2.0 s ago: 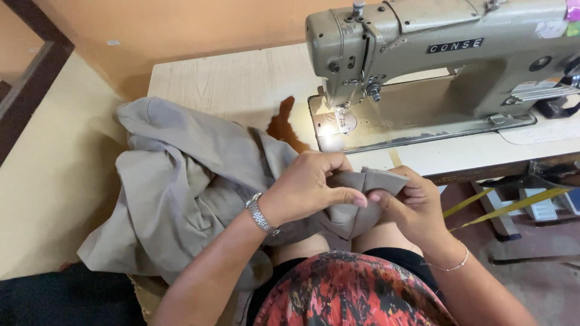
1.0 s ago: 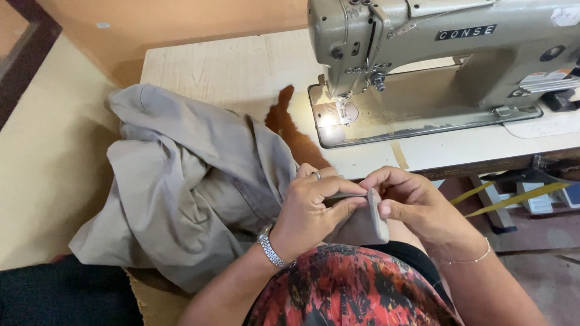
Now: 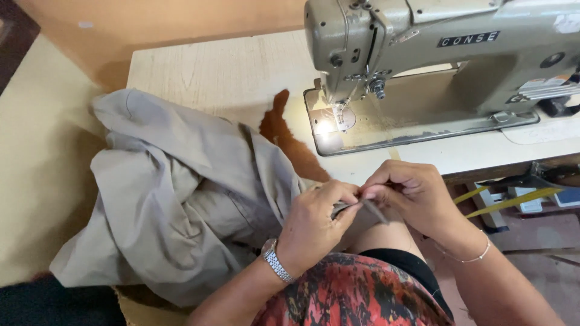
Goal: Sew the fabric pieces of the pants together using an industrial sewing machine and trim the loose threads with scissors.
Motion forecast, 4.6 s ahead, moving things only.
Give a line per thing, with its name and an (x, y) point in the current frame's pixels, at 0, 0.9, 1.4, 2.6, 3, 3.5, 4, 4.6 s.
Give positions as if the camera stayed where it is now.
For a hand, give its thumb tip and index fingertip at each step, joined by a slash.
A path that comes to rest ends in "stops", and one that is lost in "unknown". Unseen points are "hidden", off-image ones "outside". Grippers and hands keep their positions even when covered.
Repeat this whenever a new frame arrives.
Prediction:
grey-beige pants: (195, 190) (189, 184) (194, 187) (200, 187) (205, 183) (208, 183) (205, 186) (196, 186)
metal thread snips: hidden hidden (391, 163) (424, 110) stops
left hand: (359, 205)/(352, 202) (342, 202)/(346, 175) (351, 202)/(352, 169) (355, 201)/(348, 158) (357, 204)/(351, 189) (362, 207)/(364, 199) (360, 200)/(360, 195) (357, 203)/(349, 201)
right hand: (366, 191)/(365, 195) (389, 96)/(390, 101) (378, 169)/(373, 162) (371, 184)/(344, 190) (371, 203)/(367, 201) (375, 196)/(367, 194) (372, 210)/(375, 196) (372, 202)/(363, 200)

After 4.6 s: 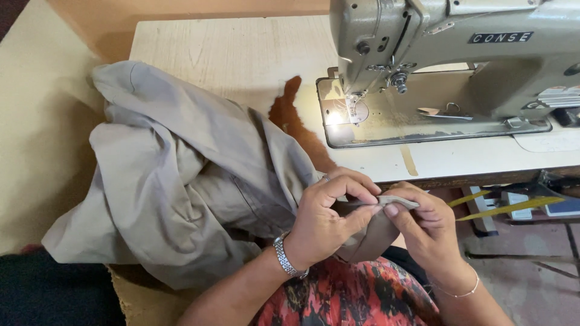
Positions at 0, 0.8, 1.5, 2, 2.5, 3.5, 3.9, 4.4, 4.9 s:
grey-beige pants: (207, 174) (206, 172) (213, 177) (218, 174) (221, 172) (207, 183) (206, 179) (201, 182) (197, 186)
left hand: (379, 205)/(371, 203) (378, 202)/(377, 187) (363, 168)/(358, 170) (371, 172)/(365, 173) (375, 169)/(368, 169) (357, 137)/(345, 141) (343, 146)/(342, 142) (349, 205)/(350, 156) (352, 197)/(352, 147)
right hand: (390, 205)/(380, 202) (380, 201)/(376, 203) (367, 212)/(360, 206) (372, 210)/(362, 190) (360, 207)/(369, 190) (363, 164)/(362, 148) (365, 163)/(355, 150) (364, 173)/(356, 150) (371, 168)/(357, 147)

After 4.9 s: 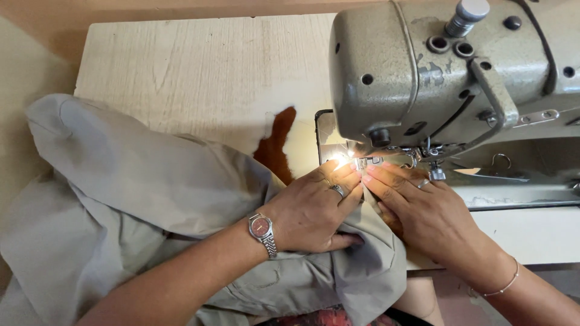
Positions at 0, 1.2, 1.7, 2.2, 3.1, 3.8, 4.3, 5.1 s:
grey-beige pants: (172, 228) (181, 231) (180, 234) (183, 229) (185, 229) (196, 228) (210, 224) (213, 203)
left hand: (359, 243)/(363, 182) (365, 256)/(369, 181) (366, 251)/(365, 184) (368, 249)/(365, 184) (367, 253)/(365, 188) (358, 229)/(379, 225) (373, 224)/(385, 204) (350, 148)/(337, 134)
right hand: (384, 204)/(369, 178) (388, 204)/(372, 178) (438, 204)/(431, 180) outside unknown

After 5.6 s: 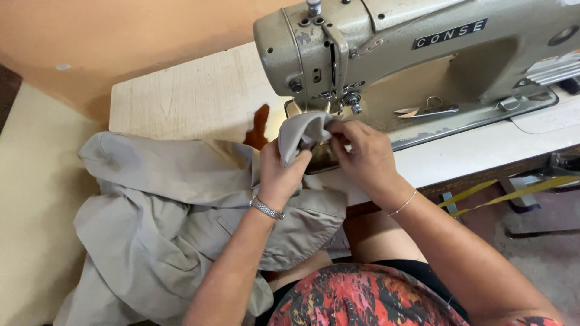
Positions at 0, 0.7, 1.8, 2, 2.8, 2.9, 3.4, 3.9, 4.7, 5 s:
grey-beige pants: (201, 210) (202, 208) (200, 206) (201, 204) (201, 204) (201, 204) (193, 203) (187, 204) (191, 196) (192, 194)
left hand: (305, 157)/(302, 154) (310, 147)/(302, 145) (307, 143)/(301, 156) (306, 148)/(300, 158) (312, 142)/(306, 151) (315, 141)/(310, 152) (332, 188)/(338, 176) (322, 197)/(344, 159) (325, 217)/(337, 163) (324, 209)/(336, 160)
right hand: (334, 137)/(332, 132) (340, 139)/(339, 134) (336, 142)/(338, 140) (327, 146)/(328, 140) (366, 134)/(355, 114) (356, 144)/(356, 111) (361, 177)/(344, 171) (361, 188)/(345, 182) (349, 184)/(337, 155) (347, 175)/(335, 154)

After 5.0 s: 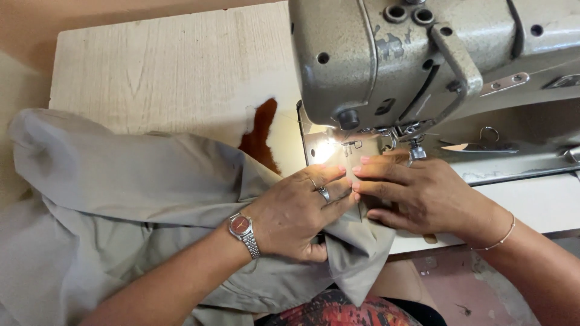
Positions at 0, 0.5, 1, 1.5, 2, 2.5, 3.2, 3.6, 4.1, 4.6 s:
grey-beige pants: (163, 222) (165, 219) (166, 220) (176, 225) (179, 238) (189, 244) (189, 241) (186, 239) (187, 235) (182, 241)
left hand: (331, 251)/(355, 195) (332, 230)/(356, 182) (329, 217)/(354, 175) (365, 245)/(360, 243) (384, 258)/(370, 251) (372, 252)/(388, 232) (321, 183)/(326, 190) (339, 189)/(333, 183) (322, 182)/(318, 186) (355, 215)/(341, 209)
right hand: (367, 216)/(356, 189) (378, 195)/(360, 176) (380, 183)/(356, 169) (386, 203)/(365, 180) (382, 259)/(368, 250) (388, 266)/(376, 253) (358, 194)/(360, 188) (354, 184)/(351, 182) (358, 185)/(354, 182) (355, 191)/(359, 181)

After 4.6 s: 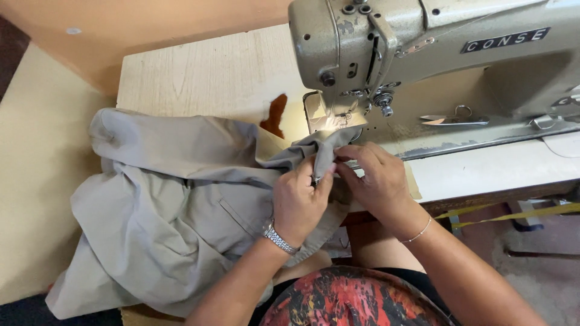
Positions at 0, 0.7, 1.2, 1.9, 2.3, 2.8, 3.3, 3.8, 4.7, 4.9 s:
left hand: (336, 172)/(325, 170) (332, 181)/(335, 178) (354, 213)/(361, 201) (324, 133)/(332, 130) (329, 126)/(336, 123) (329, 184)/(336, 171) (352, 153)/(355, 149) (350, 144)/(349, 149) (349, 247)/(353, 171) (350, 250)/(346, 175)
right hand: (340, 160)/(341, 150) (364, 207)/(352, 198) (357, 192)/(338, 175) (347, 150)/(347, 141) (344, 152)/(353, 144) (369, 172)/(353, 175) (385, 166)/(364, 174) (383, 167)/(366, 171) (384, 196)/(365, 194) (383, 201)/(368, 193)

